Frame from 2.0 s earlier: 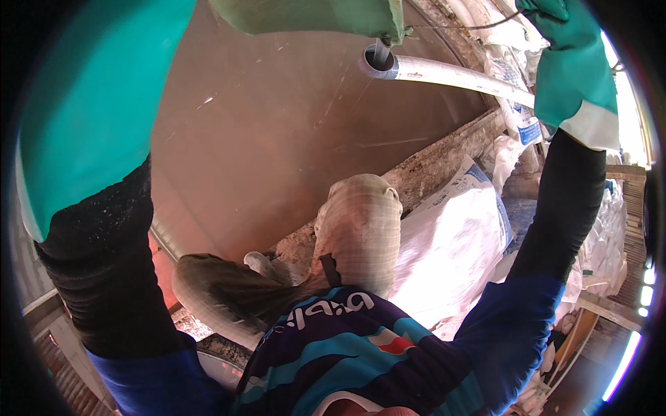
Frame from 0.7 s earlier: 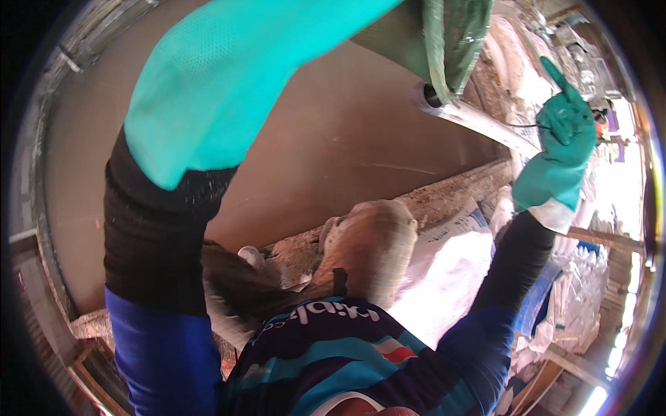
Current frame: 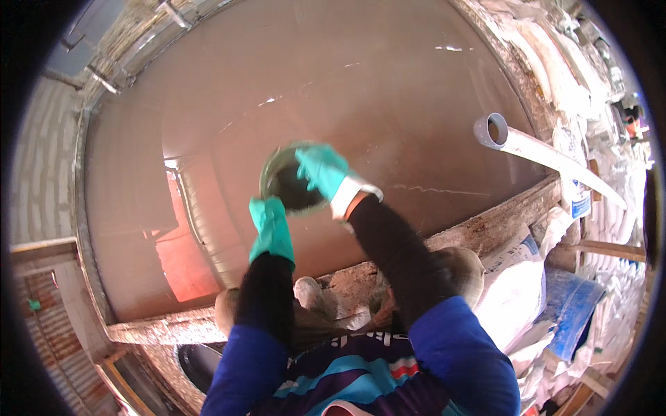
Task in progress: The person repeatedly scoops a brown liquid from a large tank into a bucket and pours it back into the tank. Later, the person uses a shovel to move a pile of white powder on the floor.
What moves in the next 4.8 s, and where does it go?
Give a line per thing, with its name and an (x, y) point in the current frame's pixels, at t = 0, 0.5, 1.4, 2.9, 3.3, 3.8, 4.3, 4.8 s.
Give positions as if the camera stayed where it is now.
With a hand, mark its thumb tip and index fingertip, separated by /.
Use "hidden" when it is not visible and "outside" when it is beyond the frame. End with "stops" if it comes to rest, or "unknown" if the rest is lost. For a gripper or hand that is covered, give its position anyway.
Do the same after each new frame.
green plastic bucket with wire handle: (292, 181) (290, 230) (366, 189) (477, 136) (463, 126) (463, 109) (469, 109) (512, 116)
left hand: (272, 197)/(270, 201) (311, 232)/(305, 232) (328, 208)/(329, 211) (368, 45)/(356, 36) (364, 21)/(347, 16) (362, 13)/(352, 9) outside outside
right hand: (300, 154)/(302, 169) (319, 213)/(321, 217) (350, 177)/(352, 185) unknown

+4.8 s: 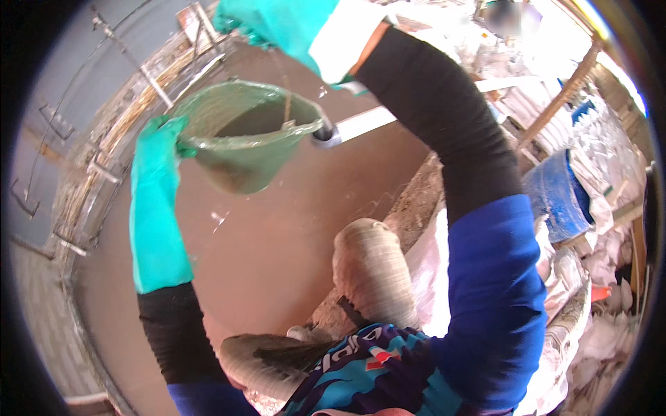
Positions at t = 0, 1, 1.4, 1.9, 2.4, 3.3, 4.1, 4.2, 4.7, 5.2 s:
green plastic bucket with wire handle: (243, 135) (230, 135) (225, 132) (227, 130) (226, 123) (223, 118) (226, 118) (225, 118) (240, 120) (245, 124)
left hand: (183, 118)/(176, 116) (173, 106)/(169, 106) (171, 97)/(166, 98) (174, 91)/(172, 92) (175, 81)/(172, 81) (179, 70)/(173, 70) (204, 55)/(201, 58) (204, 52)/(201, 57) (223, 54)/(218, 58) (227, 57)/(223, 55)
right hand: (221, 18)/(231, 24) (219, 16)/(226, 23) (221, 9)/(224, 15) (228, 2)/(227, 13) outside/(237, 7) outside outside/(274, 0) outside/(278, 1) (324, 5)/(306, 3) (338, 23)/(319, 16)

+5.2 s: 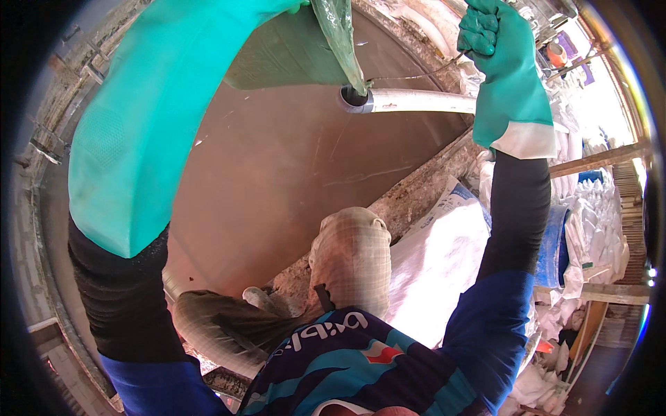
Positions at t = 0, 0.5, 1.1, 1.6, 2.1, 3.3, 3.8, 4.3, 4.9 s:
green plastic bucket with wire handle: (298, 50) (341, 71) (322, 6) (350, 54) (224, 95) (196, 224) (259, 144) (131, 156) (75, 348)
left hand: outside outside (393, 48)/(394, 27) (335, 19)/(329, 1) (162, 109)/(157, 110) (189, 262)/(185, 267) outside outside outside
right hand: outside (482, 37)/(468, 18) (474, 98)/(456, 78) (461, 79)/(443, 62) (251, 39)/(244, 51) (198, 200)/(197, 216) (247, 80)/(259, 89) (91, 83)/(105, 94) (47, 329)/(51, 331)

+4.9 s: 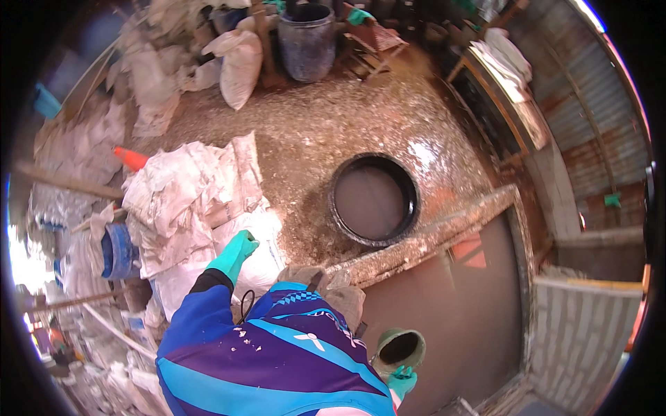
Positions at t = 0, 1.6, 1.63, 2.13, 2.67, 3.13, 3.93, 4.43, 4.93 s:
green plastic bucket with wire handle: (399, 352) (278, 53) (271, 51) (209, 47) (165, 68) (132, 85) (98, 122) (83, 155) (71, 192)
left hand: (257, 240)/(253, 241) (247, 174)/(248, 178) (247, 172)/(248, 176) (197, 135)/(198, 138) (173, 139)/(176, 141) (119, 167)/(120, 169) (112, 169)/(113, 170) (87, 205)/(88, 206) (102, 216)/(103, 214)
right hand: (414, 372)/(412, 369) (290, 42)/(290, 45) (285, 39)/(284, 42) (218, 31)/(217, 34) (159, 59)/(159, 61) (130, 81)/(130, 83) (94, 120)/(94, 122) (79, 149)/(80, 151) (68, 185)/(69, 187)

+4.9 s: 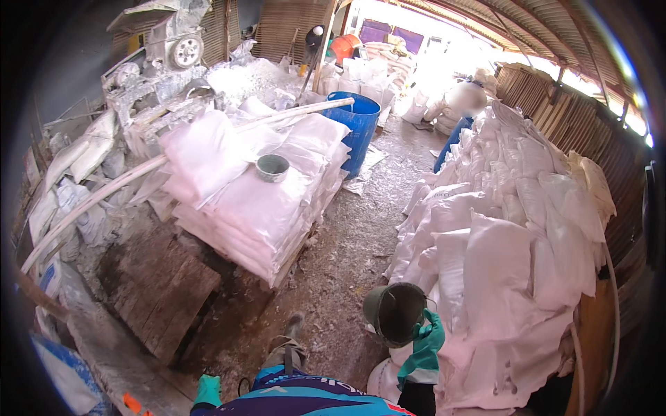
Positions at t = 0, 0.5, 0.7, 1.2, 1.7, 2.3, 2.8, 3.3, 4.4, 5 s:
green plastic bucket with wire handle: (395, 313) (413, 242) (410, 230) (418, 187) (441, 184) (433, 141) (415, 115) (389, 103) (351, 111) (344, 128)
left hand: (215, 376)/(215, 382) (294, 213)/(290, 214) (320, 179)/(316, 181) (332, 140)/(329, 142) (377, 109)/(375, 111) (360, 112)/(359, 115) (360, 112)/(358, 112) (371, 105)/(370, 105) (359, 99)/(359, 102) (357, 101)/(359, 105)
right hand: (429, 315)/(424, 310) (434, 221)/(427, 221) (431, 206)/(426, 206) (436, 166)/(434, 168) (453, 162)/(455, 164) (444, 125)/(441, 126) (426, 100)/(423, 102) (394, 87)/(393, 90) (355, 94)/(353, 96) (351, 115)/(348, 118)

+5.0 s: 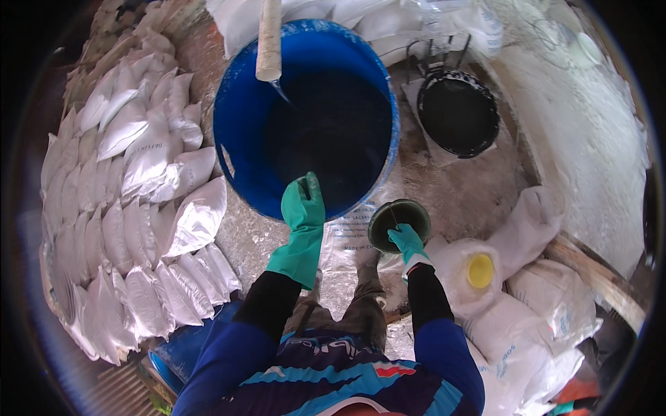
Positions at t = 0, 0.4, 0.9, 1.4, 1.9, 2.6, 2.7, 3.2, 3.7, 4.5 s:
green plastic bucket with wire handle: (399, 226) (381, 212) (378, 216) (378, 216) (378, 216) (378, 216) (378, 216) hidden hidden hidden
left hand: (313, 176)/(306, 183) (310, 176)/(304, 181) (310, 172)/(302, 176) (317, 168)/(311, 169) (321, 166)/(316, 167) (308, 166)/(299, 164) (313, 178)/(304, 174) (444, 191)/(441, 181) (504, 133)/(498, 127) (514, 100)/(506, 102)
right hand: (388, 231)/(394, 226) (370, 228)/(378, 218) (417, 264)/(426, 255) (416, 337)/(413, 337) (387, 363)/(389, 362) (414, 348)/(412, 345) (415, 344)/(414, 341) (437, 339)/(435, 333) (514, 303)/(517, 296) (581, 219)/(577, 216)

